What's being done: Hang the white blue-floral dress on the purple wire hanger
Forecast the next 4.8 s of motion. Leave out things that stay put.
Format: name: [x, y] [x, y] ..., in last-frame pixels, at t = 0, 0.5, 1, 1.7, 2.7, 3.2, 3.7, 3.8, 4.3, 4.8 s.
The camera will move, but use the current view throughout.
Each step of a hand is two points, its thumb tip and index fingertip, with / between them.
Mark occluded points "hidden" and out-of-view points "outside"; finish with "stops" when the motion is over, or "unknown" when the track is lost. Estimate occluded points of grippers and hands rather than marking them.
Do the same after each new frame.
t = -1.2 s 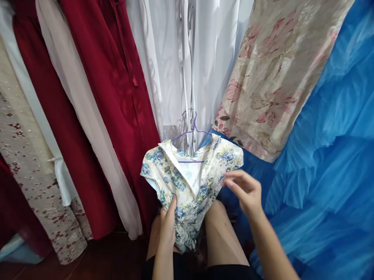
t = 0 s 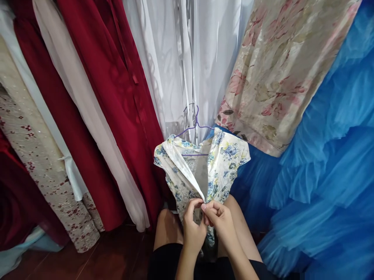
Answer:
white blue-floral dress: [199, 183] [196, 177] [197, 179] [197, 176] [226, 181] [224, 226] [208, 207] [202, 199] [190, 178] [189, 184]
left hand: [203, 209]/[203, 204] [213, 220]/[217, 220] [194, 151]/[197, 142] [172, 131]/[171, 131] [204, 180]/[206, 179] [221, 194]/[233, 197] [173, 192]/[172, 192] [166, 178]/[166, 177] [164, 152]/[163, 154] [166, 148]/[165, 149]
right hand: [202, 205]/[207, 217] [207, 156]/[209, 162] [201, 143]/[206, 150] [197, 158]/[202, 164] [256, 201]/[254, 201] [229, 220]/[217, 208] [229, 179]/[229, 177] [222, 166]/[217, 159] [213, 156]/[211, 155] [210, 161]/[209, 161]

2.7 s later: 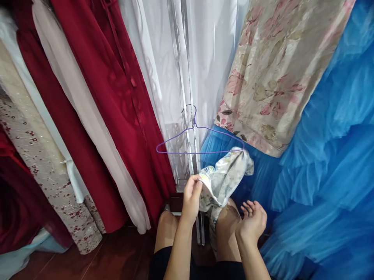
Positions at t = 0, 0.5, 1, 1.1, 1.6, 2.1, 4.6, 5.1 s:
white blue-floral dress: [223, 183] [221, 229] [206, 210] [200, 201] [188, 180] [187, 186] hidden hidden
left hand: [201, 182]/[203, 181] [218, 196]/[230, 200] [172, 194]/[170, 194] [164, 180]/[165, 179] [163, 154]/[162, 155] [164, 150]/[163, 151] unknown
right hand: [255, 203]/[254, 203] [225, 223]/[215, 210] [226, 180]/[227, 179] [220, 168]/[216, 160] [211, 158]/[210, 156] [209, 162]/[207, 163] [235, 266]/[213, 227] [202, 257]/[195, 237]

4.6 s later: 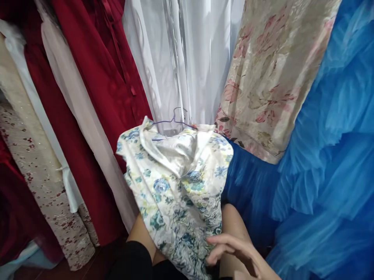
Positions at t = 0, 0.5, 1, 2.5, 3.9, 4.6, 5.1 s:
white blue-floral dress: hidden hidden [184, 196] [185, 185] [211, 205] [232, 234] [216, 248]
right hand: outside/[211, 239] [200, 272]/[193, 251] [196, 199]/[199, 208] [187, 149]/[192, 157] [233, 205]/[229, 206] [228, 191]/[230, 198] [222, 209]/[224, 206]

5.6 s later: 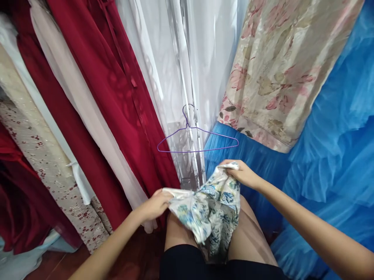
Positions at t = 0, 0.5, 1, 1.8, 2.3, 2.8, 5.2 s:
white blue-floral dress: [209, 208] [187, 182] [184, 175] [203, 178] [205, 171] [198, 176] [198, 177]
purple wire hanger: [192, 138] [192, 138] [192, 138] [193, 132] [190, 130] [200, 134] [200, 134]
right hand: [229, 173]/[219, 169] [207, 164]/[199, 155] [207, 164]/[203, 165] [228, 139]/[231, 125] [229, 124]/[222, 132] [242, 136]/[228, 144] [213, 194]/[211, 206]

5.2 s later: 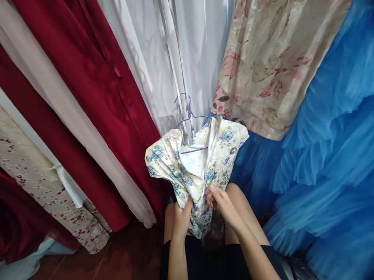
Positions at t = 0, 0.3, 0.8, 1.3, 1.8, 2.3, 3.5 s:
white blue-floral dress: [194, 171] [195, 171] [197, 171] [194, 165] [201, 172] [196, 159] [225, 206]
right hand: [210, 187]/[208, 199] [213, 185]/[218, 200] [209, 194]/[208, 208] [206, 169]/[205, 178] [199, 137]/[197, 145] [198, 158]/[199, 167] [229, 181]/[224, 181]

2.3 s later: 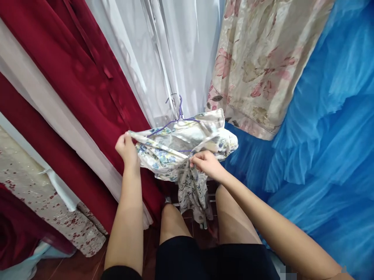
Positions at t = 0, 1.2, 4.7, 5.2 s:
white blue-floral dress: [188, 159] [216, 206] hidden [187, 170]
left hand: [132, 134]/[136, 136] [193, 207]/[184, 211] unknown
right hand: [190, 159]/[191, 168] [219, 182]/[215, 181] [210, 233]/[205, 238] [198, 190]/[200, 195]

